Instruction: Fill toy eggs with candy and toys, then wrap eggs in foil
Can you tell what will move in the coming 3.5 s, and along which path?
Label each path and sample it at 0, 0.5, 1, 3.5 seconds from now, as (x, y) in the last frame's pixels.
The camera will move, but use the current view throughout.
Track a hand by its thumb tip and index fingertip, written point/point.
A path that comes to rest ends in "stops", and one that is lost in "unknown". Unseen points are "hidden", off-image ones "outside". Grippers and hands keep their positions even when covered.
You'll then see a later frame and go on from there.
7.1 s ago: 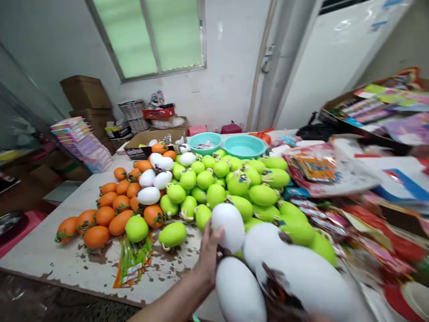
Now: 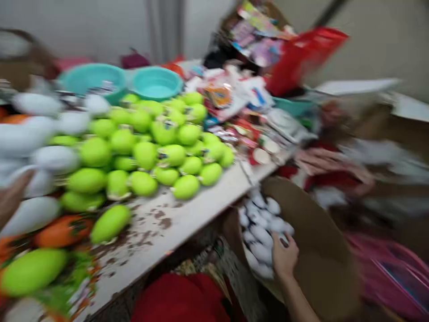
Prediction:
white toy egg: hidden (262, 224) (255, 217) hidden
white toy egg: hidden (278, 262) (290, 267) (72, 115)
right hand: (274, 234)/(281, 233) (274, 260)/(276, 253) (300, 258)/(291, 254) (39, 102)/(71, 106)

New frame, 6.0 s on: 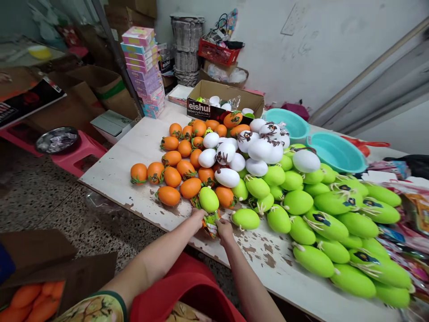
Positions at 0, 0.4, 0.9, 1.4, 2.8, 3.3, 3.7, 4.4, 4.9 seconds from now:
stack of green foil wrappers: (210, 224) (197, 232) (199, 243) (224, 236) (123, 178) (126, 179) (119, 179) (120, 168) (120, 168)
green printed foil sleeve: hidden hidden hidden hidden hidden hidden hidden (157, 162) (170, 158)
left hand: (210, 205)/(209, 206) (200, 226)/(198, 222) unknown
right hand: (215, 214)/(214, 216) (210, 221)/(206, 224) (205, 234)/(206, 230) (230, 240)/(230, 233) (151, 191)/(160, 193) (145, 189)/(154, 190) (141, 183)/(148, 183) (163, 165)/(161, 163) (174, 161)/(173, 163)

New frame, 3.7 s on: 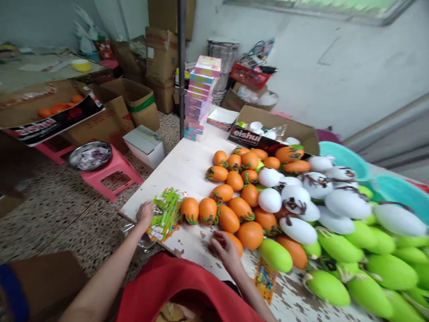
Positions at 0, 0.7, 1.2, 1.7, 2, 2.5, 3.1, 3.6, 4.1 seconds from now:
stack of green foil wrappers: (166, 214) (177, 203) stops
green printed foil sleeve: hidden (241, 212) (263, 206) (257, 185) (251, 182) (252, 191) (258, 191) (261, 210) (251, 214)
white toy egg: (296, 199) (296, 199) (296, 199) (300, 197) (296, 198) (259, 227) (261, 222) (247, 224) (235, 233)
left hand: (155, 205)/(157, 208) (230, 207)/(226, 211) (257, 209)/(253, 207) (243, 188)/(242, 184) (234, 181)/(234, 180) (236, 186)/(237, 186) (239, 186)/(241, 185) (256, 205)/(250, 208) (238, 225)/(241, 220)
right hand: (213, 239)/(215, 234) (239, 216)/(236, 213) (249, 211)/(244, 211) (292, 194)/(316, 199) (288, 196)/(302, 196) (275, 252)/(257, 208) (269, 234)/(259, 211) (247, 231)/(240, 207) (249, 228)/(237, 217)

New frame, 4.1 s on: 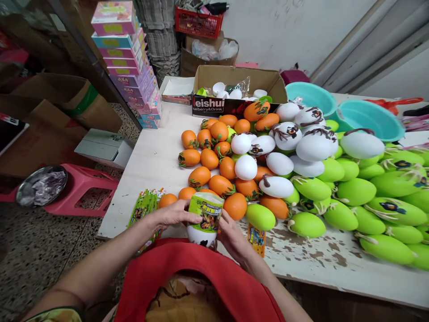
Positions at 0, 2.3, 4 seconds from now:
stack of green foil wrappers: (145, 211) (145, 211) (144, 221)
green printed foil sleeve: (205, 213) (173, 135) (171, 137)
white toy egg: (202, 230) (174, 141) (172, 143)
left hand: (203, 221)/(210, 210) (168, 134)/(169, 139) (136, 230)/(132, 236)
right hand: (216, 220)/(207, 207) (216, 199)/(212, 201) (162, 241)/(168, 233)

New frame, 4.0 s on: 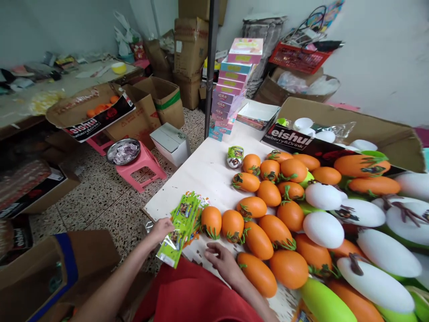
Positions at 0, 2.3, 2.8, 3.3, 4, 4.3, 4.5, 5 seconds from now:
stack of green foil wrappers: (186, 220) (170, 211) (177, 208) (179, 213) (183, 222) (185, 223) (185, 226) (181, 231)
left hand: (178, 224)/(172, 227) (174, 206)/(177, 207) (186, 199)/(186, 199) unknown
right hand: (202, 252)/(204, 246) (198, 229)/(200, 231) (213, 251)/(214, 252) (224, 253)/(222, 253) (233, 264)/(232, 264) (240, 270)/(238, 268) (240, 271)/(237, 267) (220, 256)/(217, 253)

